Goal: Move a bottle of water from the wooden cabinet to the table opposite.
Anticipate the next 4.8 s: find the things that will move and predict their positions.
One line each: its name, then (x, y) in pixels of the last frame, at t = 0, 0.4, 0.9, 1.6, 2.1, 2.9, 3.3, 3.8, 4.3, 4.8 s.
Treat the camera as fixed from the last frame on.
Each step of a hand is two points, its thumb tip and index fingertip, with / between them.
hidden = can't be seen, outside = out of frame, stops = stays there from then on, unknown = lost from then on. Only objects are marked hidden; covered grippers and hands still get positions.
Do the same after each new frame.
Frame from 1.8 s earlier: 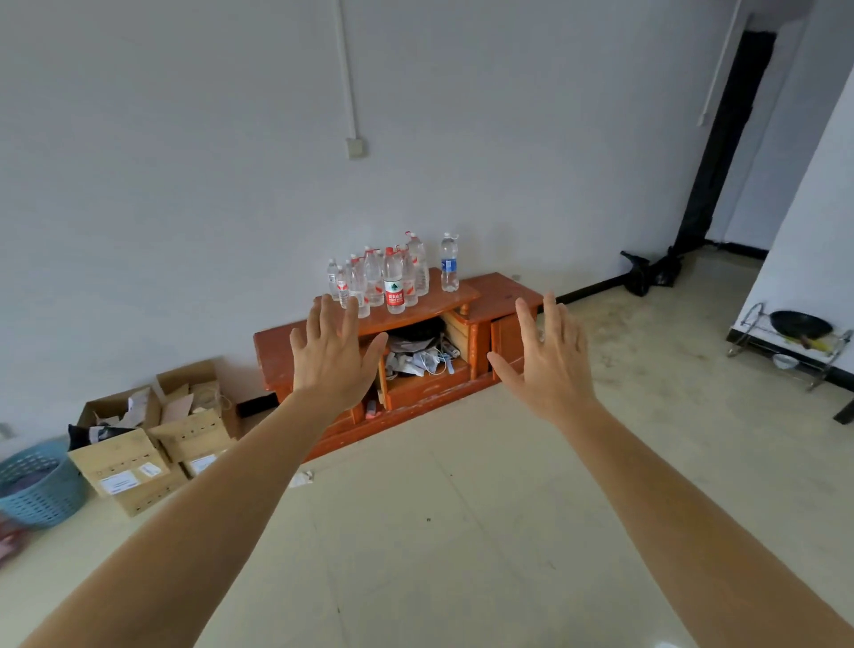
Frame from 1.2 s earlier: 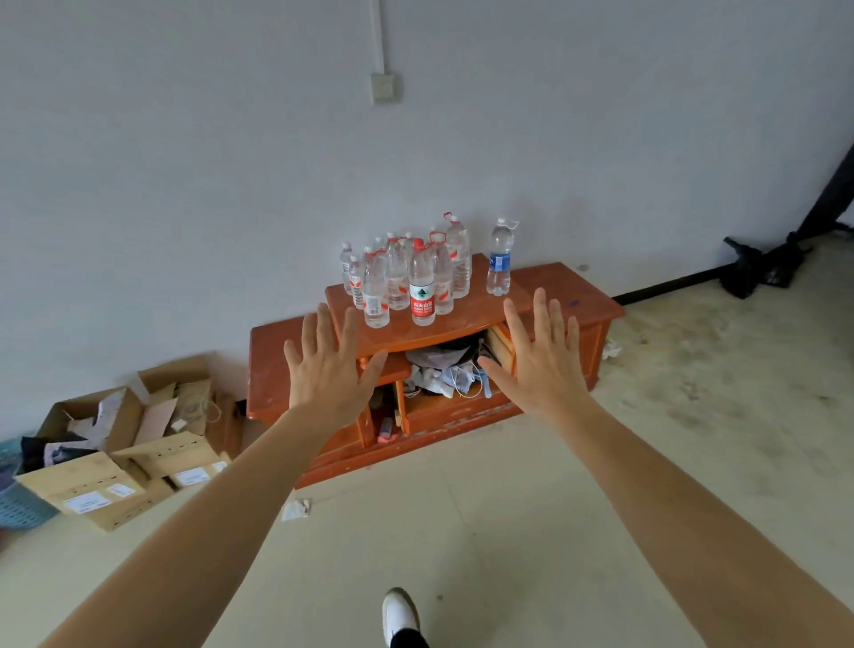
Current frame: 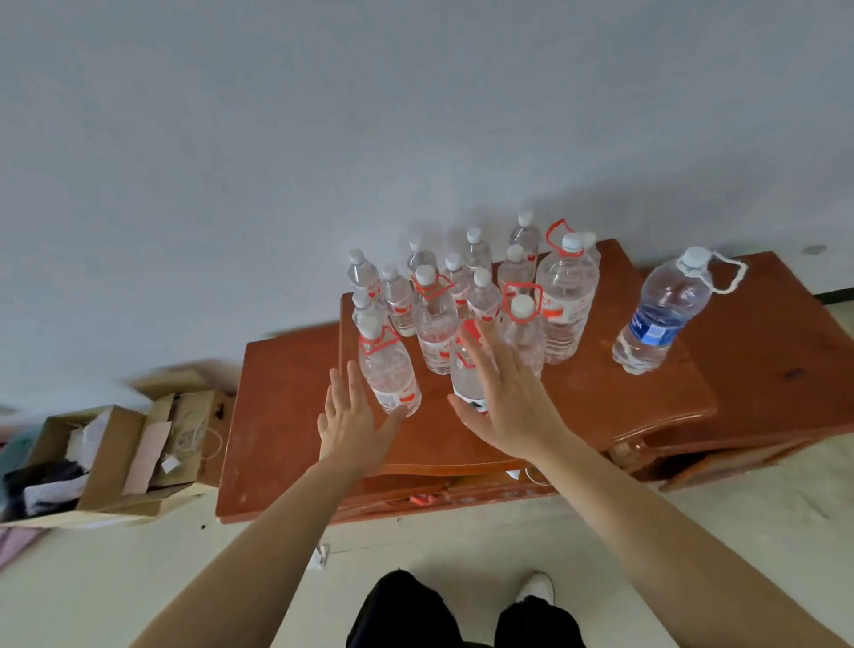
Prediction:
large clear water bottle with white cap, red handle and low red-white label: (388, 370) (388, 370) (400, 374) (448, 459) (489, 625) hidden hidden hidden hidden hidden
left hand: (406, 402)/(349, 361) (355, 407)/(319, 360) (366, 423)/(364, 362) (394, 461)/(409, 414) (410, 633)/(447, 579) unknown
right hand: (450, 393)/(465, 326) (342, 350)/(369, 282) (373, 345)/(389, 332) (431, 425)/(481, 434) outside unknown

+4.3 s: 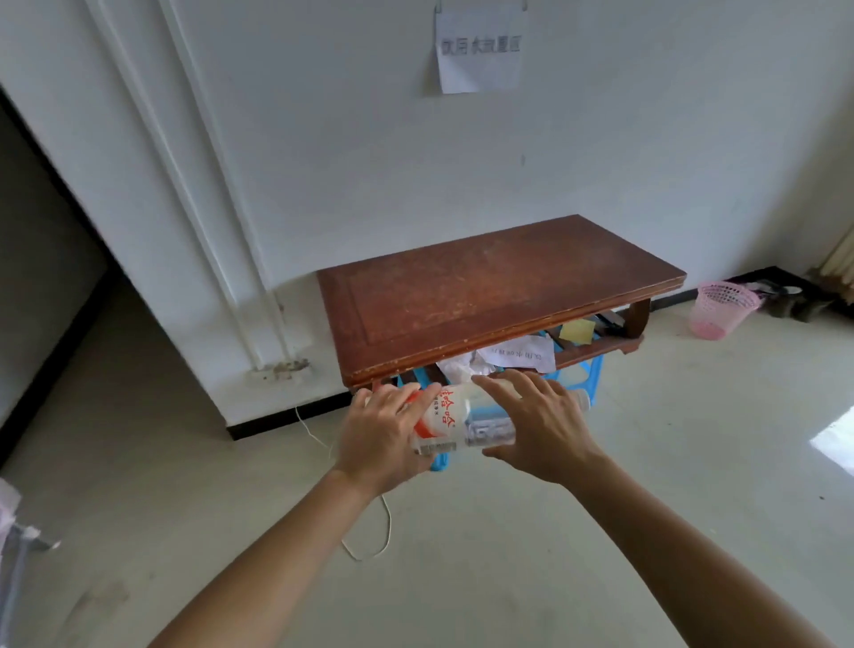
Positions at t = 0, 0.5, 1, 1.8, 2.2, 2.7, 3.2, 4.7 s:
large clear water bottle with white cap, red handle and low red-white label: (467, 415) (503, 288) (476, 246) (453, 219) (437, 215) (426, 219) (430, 215) hidden
left hand: (438, 457)/(430, 390) (489, 298)/(476, 266) (467, 264)/(452, 231) (447, 243)/(431, 225) (448, 229)/(429, 222) (440, 231)/(420, 227) (421, 279)/(410, 283) unknown
right hand: (479, 457)/(479, 375) (510, 302)/(509, 253) (490, 254)/(487, 216) (453, 198)/(456, 198) (436, 195)/(439, 187) (421, 196)/(423, 187) (430, 208)/(437, 190) unknown

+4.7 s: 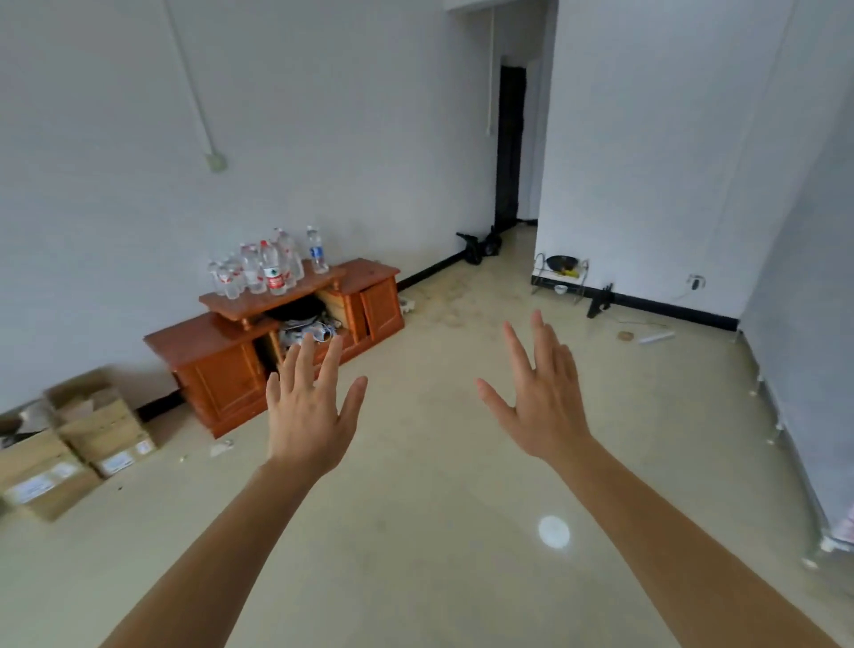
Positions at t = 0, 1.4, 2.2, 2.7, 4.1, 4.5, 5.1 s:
large water bottle with red cap and red-white label with green mountain logo: (272, 269) (272, 269) (272, 269) (272, 269) (266, 273) (237, 244) (237, 255)
left hand: (359, 375)/(334, 338) (314, 236)/(301, 228) (283, 240)/(270, 237) (259, 257)/(246, 256) (273, 279)/(262, 284) (248, 256)/(227, 253) (256, 264)/(236, 260)
right hand: (481, 378)/(508, 327) (346, 239)/(349, 222) (309, 234)/(305, 215) (267, 237)/(263, 224) (258, 254)/(260, 260) (234, 223)/(230, 229) (228, 238)/(216, 239)

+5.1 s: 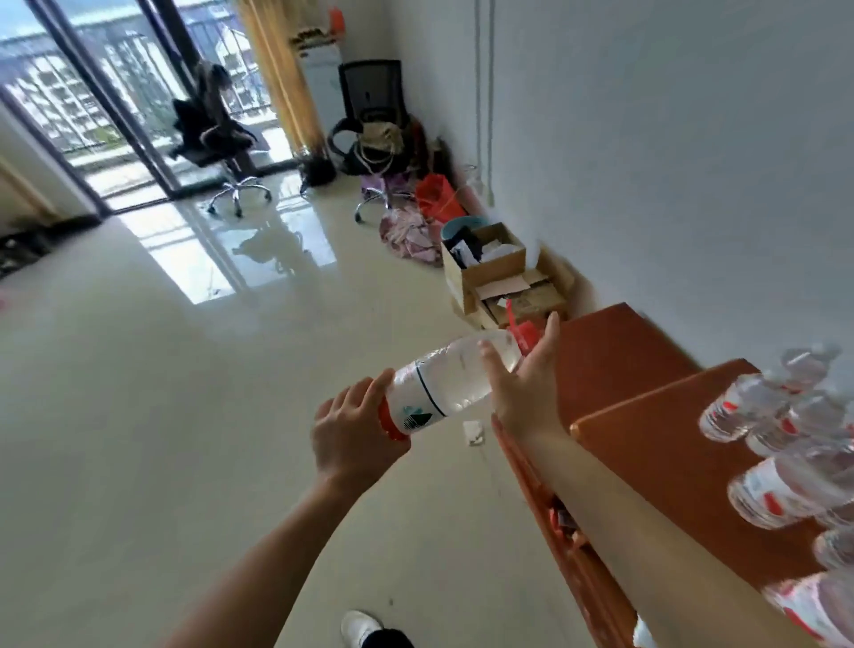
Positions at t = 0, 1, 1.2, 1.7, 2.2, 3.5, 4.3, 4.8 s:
large water bottle with red cap and red-white label with green mountain logo: (447, 382) outside outside outside outside outside outside outside
left hand: (407, 440)/(391, 377) outside outside outside outside outside outside outside
right hand: (478, 343)/(540, 316) outside outside outside outside outside outside outside

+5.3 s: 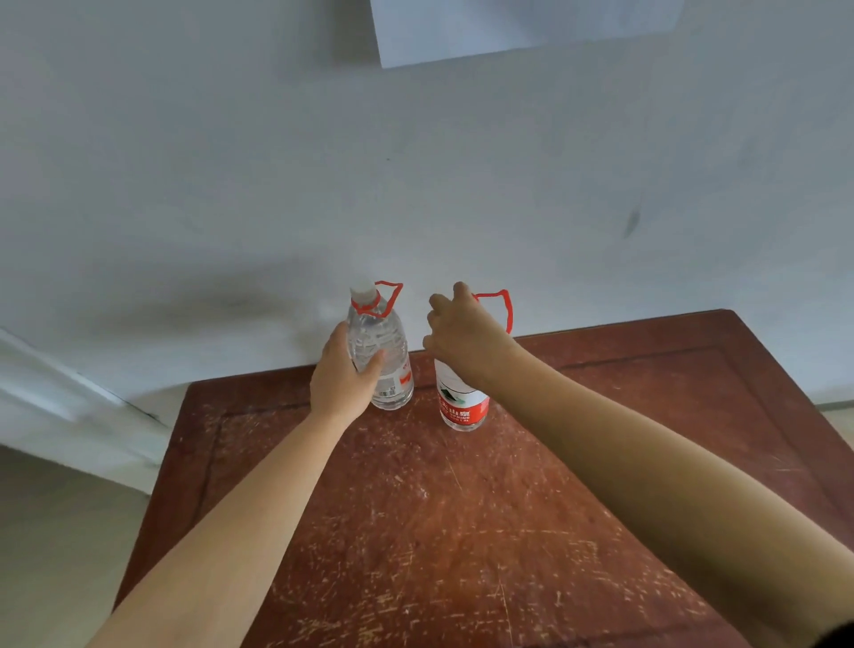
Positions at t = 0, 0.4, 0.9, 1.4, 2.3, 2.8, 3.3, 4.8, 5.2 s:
left hand: (389, 348)/(358, 322) (322, 359)/(286, 330) outside unknown
right hand: (466, 370)/(441, 339) (411, 357)/(418, 326) outside/(42, 592) unknown

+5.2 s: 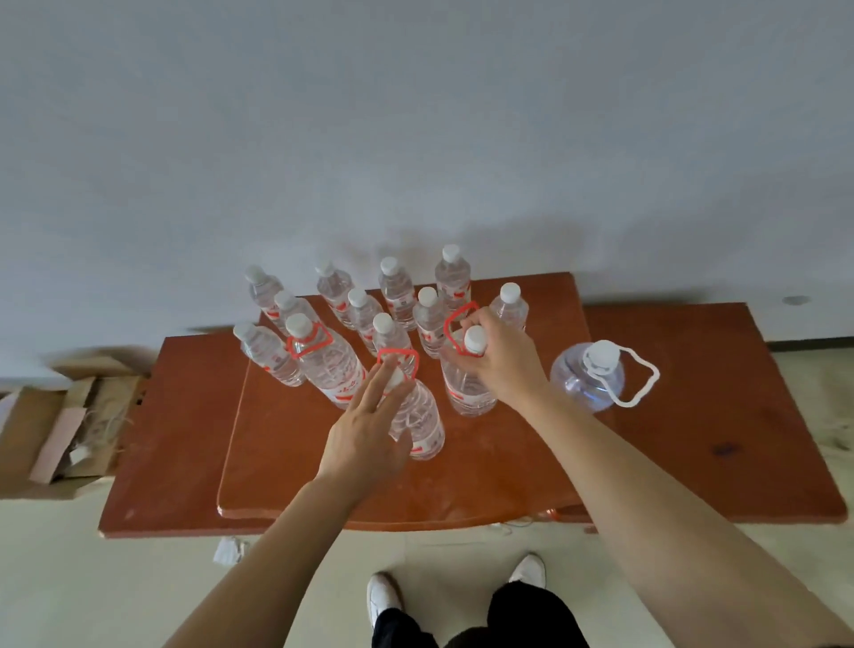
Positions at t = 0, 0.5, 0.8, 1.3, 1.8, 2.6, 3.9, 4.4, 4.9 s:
large ribbed water bottle with white cap, red handle and high red-white label: (468, 374) (485, 442) (481, 443) (583, 490) (545, 471) (533, 495) hidden hidden hidden
left hand: (411, 423)/(414, 377) (400, 427)/(412, 382) (425, 491)/(414, 464) (543, 515)/(540, 438) (542, 498)/(537, 436) (516, 533)/(512, 473) unknown
right hand: (436, 351)/(464, 329) (456, 423)/(486, 398) (457, 420)/(482, 379) (623, 493)/(653, 442) (599, 523)/(630, 440) (593, 517)/(575, 456) unknown

